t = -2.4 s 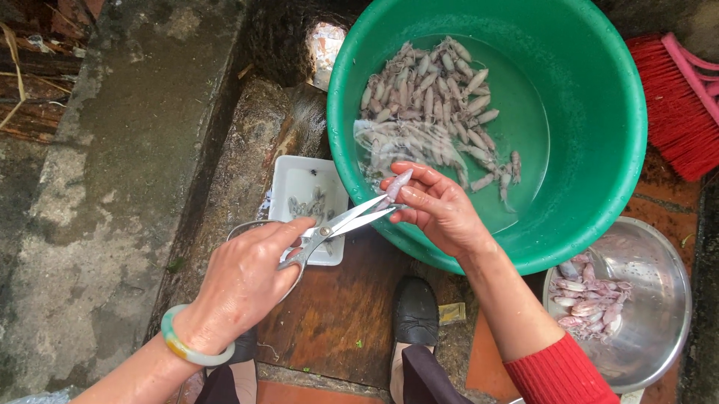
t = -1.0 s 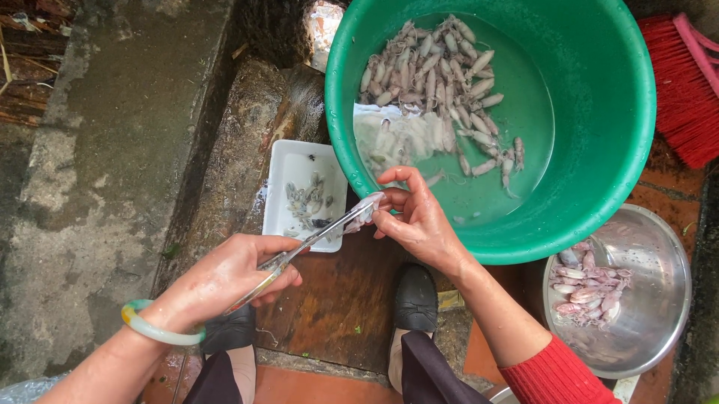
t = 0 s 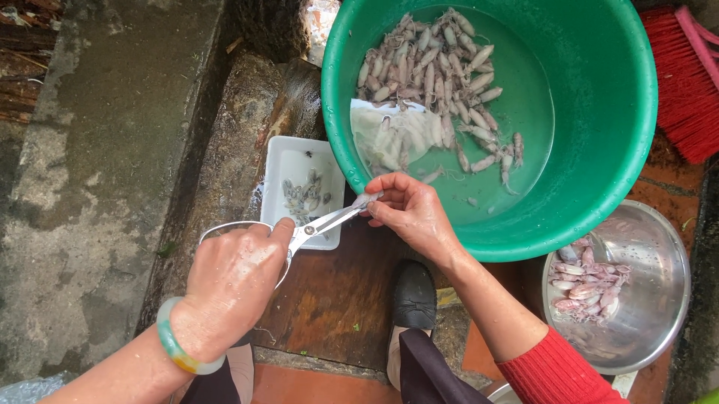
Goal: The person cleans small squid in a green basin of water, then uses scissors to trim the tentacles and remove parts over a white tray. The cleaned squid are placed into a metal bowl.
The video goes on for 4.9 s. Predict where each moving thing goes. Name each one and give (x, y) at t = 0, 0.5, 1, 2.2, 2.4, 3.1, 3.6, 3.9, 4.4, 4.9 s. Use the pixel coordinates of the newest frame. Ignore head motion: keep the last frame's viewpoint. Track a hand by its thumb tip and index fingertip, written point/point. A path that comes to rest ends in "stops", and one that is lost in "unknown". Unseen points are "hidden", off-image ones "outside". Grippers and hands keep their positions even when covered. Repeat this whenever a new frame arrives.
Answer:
metal scissors: (301, 233) (305, 227) (297, 240) (310, 244) (306, 242) (315, 237) (243, 231) (250, 228) (245, 225) (298, 217)
small squid: (365, 202) (365, 198) (364, 205) (380, 210) (383, 212) (381, 209) (528, 218) hidden hidden hidden
small squid: (431, 176) (431, 176) (431, 176) (431, 176) (431, 176) (431, 176) (431, 176) (431, 176) (428, 182) (377, 168)
left hand: (259, 252)/(275, 244) (278, 256)/(292, 213) (279, 259)/(293, 231) (273, 272)/(302, 233) (271, 270)/(298, 233) (279, 263)/(309, 225) (220, 251)/(229, 219) (232, 256)/(239, 217) (226, 254)/(235, 217) (264, 249)/(289, 206)
right hand: (367, 207)/(369, 193) (367, 208)/(366, 191) (377, 205)/(367, 190) (404, 206)/(394, 196) (400, 208)/(390, 202) (398, 207)/(388, 195) (556, 223)/(554, 206) (634, 236)/(639, 221) (428, 188)/(431, 183) (395, 164)/(382, 156)

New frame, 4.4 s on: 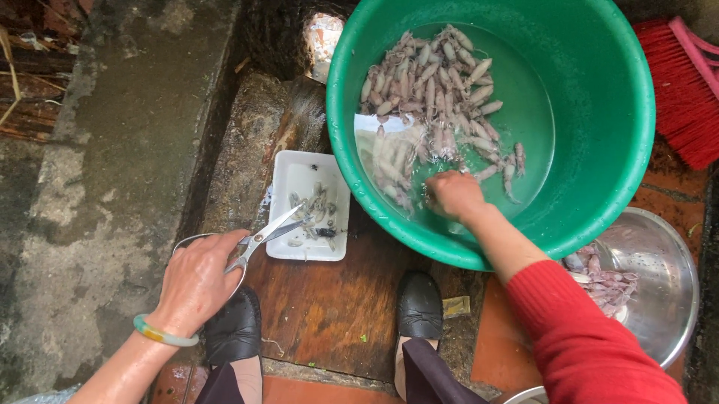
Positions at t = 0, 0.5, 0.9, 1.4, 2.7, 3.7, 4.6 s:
metal scissors: (254, 240) (306, 232) (303, 235) (309, 234) (303, 245) (303, 253) (258, 234)
small squid: (431, 195) (383, 187) (386, 185) (383, 186) (367, 210) (364, 209) hidden
left hand: (235, 269)/(244, 232) (274, 264)/(298, 222) (274, 270)/(292, 226) (283, 268)/(301, 226) (273, 275)/(285, 244) (298, 271)/(306, 241) (243, 261)/(247, 227)
right hand: (431, 200)/(435, 195) (399, 179)/(386, 172) (398, 183)/(387, 167) (394, 189)/(387, 172) (375, 204)/(365, 195) (374, 198)/(365, 188) (495, 201)/(494, 189)

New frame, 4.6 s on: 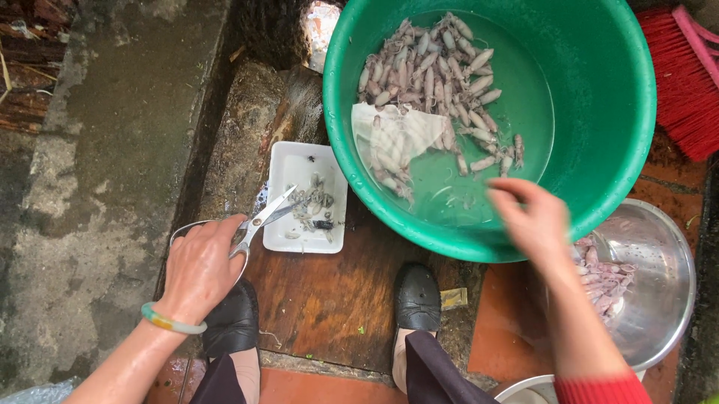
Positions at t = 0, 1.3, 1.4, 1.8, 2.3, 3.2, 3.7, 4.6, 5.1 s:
metal scissors: (253, 226) (316, 225) (317, 226) (310, 238) (296, 257) (300, 240) (303, 240) (279, 235) (257, 231)
small squid: hidden (393, 174) (395, 175) (380, 192) (370, 200) (366, 204) (370, 204) (383, 215) hidden
left hand: (238, 252)/(242, 218) (289, 253)/(309, 215) (291, 255)/(307, 218) (303, 260)/(310, 231) (310, 275)/(312, 250) (270, 269)/(277, 241) (272, 264)/(275, 253) (269, 263)/(275, 232) (243, 257)/(243, 226)
right hand: (493, 193)/(492, 181) (402, 179)/(399, 155) (405, 181)/(400, 157) (386, 198)/(376, 177) (365, 215)/(363, 185) (376, 213)/(365, 191) (374, 211)/(367, 189) (393, 219)/(385, 192) (580, 220)/(592, 198)

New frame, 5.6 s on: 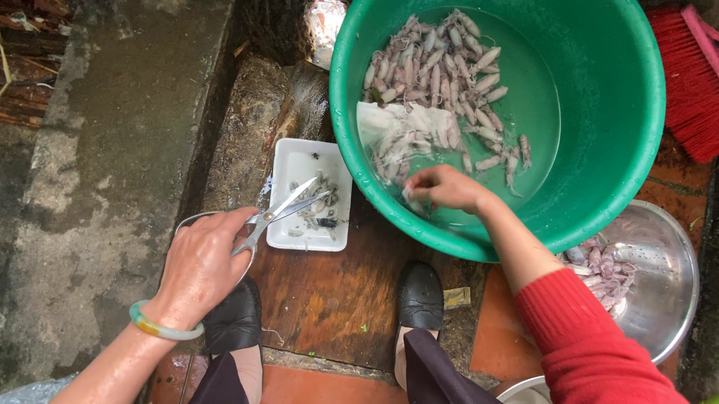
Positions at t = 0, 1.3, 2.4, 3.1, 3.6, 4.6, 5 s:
metal scissors: (264, 220) (313, 235) (302, 238) (305, 227) (300, 251) (277, 258) (264, 254)
small squid: (416, 199) (378, 186) (367, 201) (364, 197) (365, 204) hidden hidden
left hand: (243, 247)/(253, 211) (309, 255)/(312, 228) (277, 272)/(290, 234) (276, 259)/(290, 216) (309, 276)/(319, 253) (285, 280)/(295, 279) (275, 278)/(282, 259)
right hand: (410, 195)/(407, 192) (390, 181)/(376, 171) (377, 203)/(367, 184) (368, 206)/(363, 182) (375, 212)/(365, 188) (594, 215)/(599, 201) (430, 211)/(434, 189)

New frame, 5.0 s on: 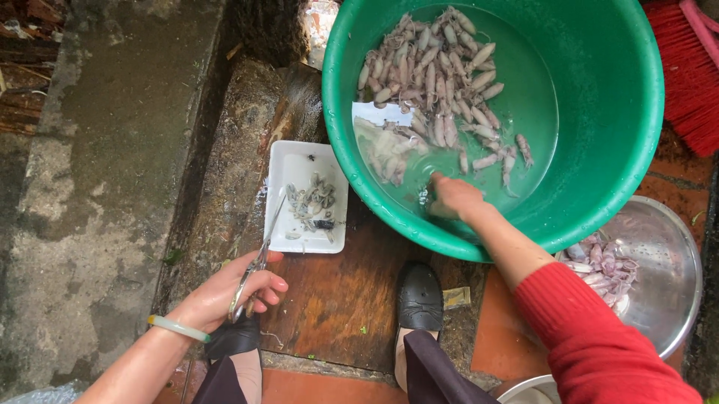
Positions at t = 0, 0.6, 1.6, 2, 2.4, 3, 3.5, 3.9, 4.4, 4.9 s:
metal scissors: (262, 256) (309, 225) (296, 254) (288, 258) (299, 246) (303, 240) (312, 235) (249, 235) (239, 239) (254, 227)
small squid: (428, 196) (387, 183) (369, 218) (359, 217) (364, 212) (372, 210) (370, 210) (487, 211) hidden hidden
left hand: (274, 280)/(281, 261) (282, 250)/(302, 213) (303, 279)/(314, 253) (298, 284)/(311, 262) (285, 276)/(291, 240) (265, 270)/(280, 246) (280, 265)/(311, 228) (232, 257)/(236, 224) (211, 256)/(221, 232) (238, 256)/(242, 215)
right hand: (429, 210)/(432, 188) (399, 194)/(397, 171) (382, 225)/(371, 207) (369, 224)/(362, 195) (379, 218)/(376, 206) (377, 216)/(371, 203) (375, 220)/(364, 197) (498, 224)/(502, 193) (476, 186)/(478, 170) (404, 176)/(412, 169)

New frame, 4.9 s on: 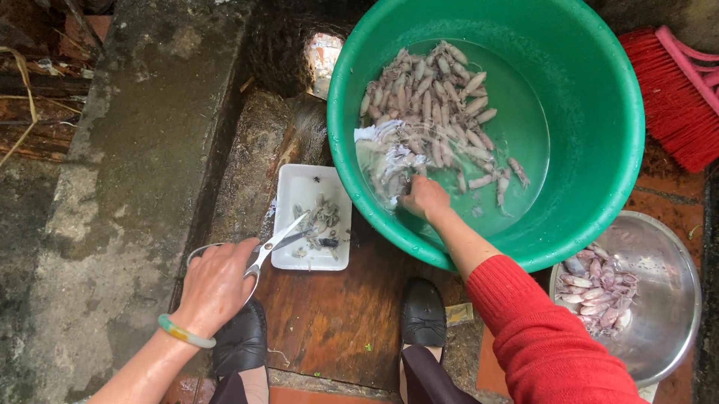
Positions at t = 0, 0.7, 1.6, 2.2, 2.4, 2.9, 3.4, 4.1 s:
metal scissors: (264, 250) (324, 246) (318, 271) (307, 276) (304, 276) (313, 260) (316, 255) (299, 290)
small squid: hidden (391, 207) (383, 236) (372, 236) (369, 236) (374, 230) (381, 222) (371, 253)
left hand: (248, 279)/(253, 240) (292, 271)/(319, 232) (320, 289)/(337, 264) (321, 296)/(336, 280) (310, 295)/(319, 270) (281, 295)/(303, 255) (290, 290)/(304, 242) (317, 311)/(330, 292)
right hand: (406, 199)/(413, 191) (405, 201)/(403, 201) (392, 241)/(373, 234) (383, 239)/(388, 212) (383, 236)/(382, 227) (383, 233)/(373, 213) (387, 225)/(375, 209) (383, 247)/(364, 231)

